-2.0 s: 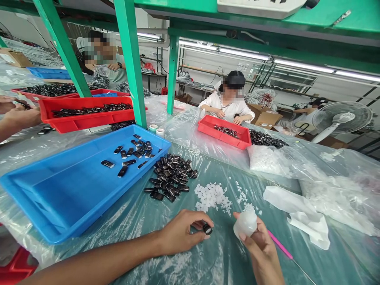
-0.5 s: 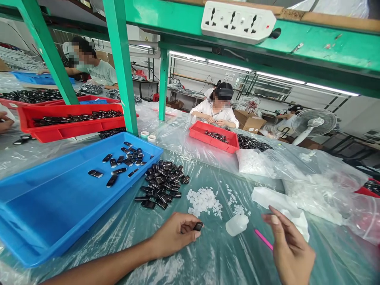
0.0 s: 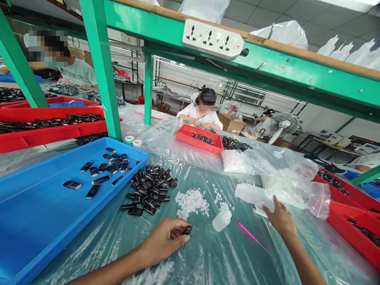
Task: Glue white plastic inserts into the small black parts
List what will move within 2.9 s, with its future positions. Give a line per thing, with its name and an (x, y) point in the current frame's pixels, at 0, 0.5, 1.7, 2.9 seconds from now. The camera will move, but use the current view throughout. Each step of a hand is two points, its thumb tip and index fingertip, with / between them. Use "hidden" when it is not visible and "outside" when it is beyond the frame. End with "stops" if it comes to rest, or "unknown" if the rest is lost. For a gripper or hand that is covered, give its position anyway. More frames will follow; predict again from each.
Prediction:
small black part: (187, 230) (187, 230) (187, 231) (190, 247)
white wiping cloth: (256, 198) (260, 205) (264, 205) (265, 211)
left hand: (191, 235)/(191, 238) (190, 236)/(191, 239) (190, 238)/(192, 239) (191, 260)/(201, 250)
right hand: (266, 203)/(271, 198) (269, 209)/(273, 216) (271, 214)/(272, 218) (189, 222)/(184, 216)

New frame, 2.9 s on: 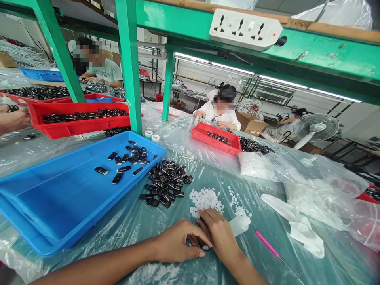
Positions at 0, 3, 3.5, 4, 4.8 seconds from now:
pink-handled pick tool: (274, 251) hidden hidden hidden (280, 246)

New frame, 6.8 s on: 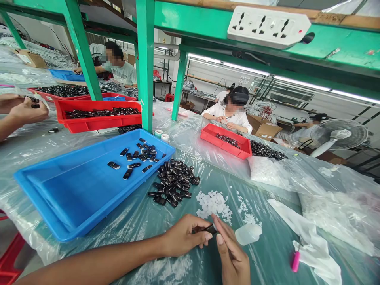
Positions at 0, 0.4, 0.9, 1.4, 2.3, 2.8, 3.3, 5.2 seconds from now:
small black part: (211, 229) (207, 216) (206, 220) (206, 221) (207, 226) (209, 227) (209, 226) hidden
white plastic insert: hidden hidden (212, 216) (211, 218) (213, 223) (214, 224) (214, 224) hidden
left hand: (215, 234)/(215, 246) (212, 220)/(211, 231) (212, 225)/(211, 234) (211, 226)/(208, 236) (216, 232)/(214, 238) (216, 234)/(208, 241) (215, 233)/(210, 243) (177, 173)/(182, 166)
right hand: (217, 235)/(213, 219) (220, 229)/(217, 213) (223, 222)/(218, 217) (223, 226)/(214, 216) (221, 227)/(217, 218) (218, 227)/(216, 219) (217, 229)/(215, 219) (216, 236)/(211, 223)

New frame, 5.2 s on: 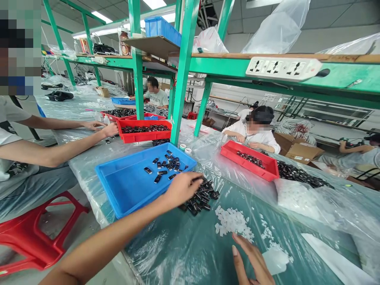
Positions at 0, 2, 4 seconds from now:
translucent glue bottle: (275, 260) (275, 260) (282, 265)
left hand: (201, 181)/(205, 176) (224, 213)/(220, 212) (207, 207)/(211, 205)
right hand: (235, 250)/(231, 235) (302, 277)/(293, 261) (280, 259)/(280, 252)

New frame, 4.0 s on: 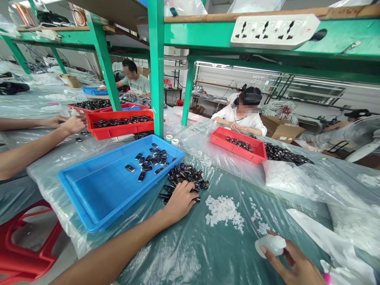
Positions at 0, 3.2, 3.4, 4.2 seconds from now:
small black part: hidden (198, 197) (199, 200) (205, 208)
left hand: (197, 200)/(201, 198) (200, 193)/(202, 195) (201, 193)/(199, 197) (209, 214)/(211, 210)

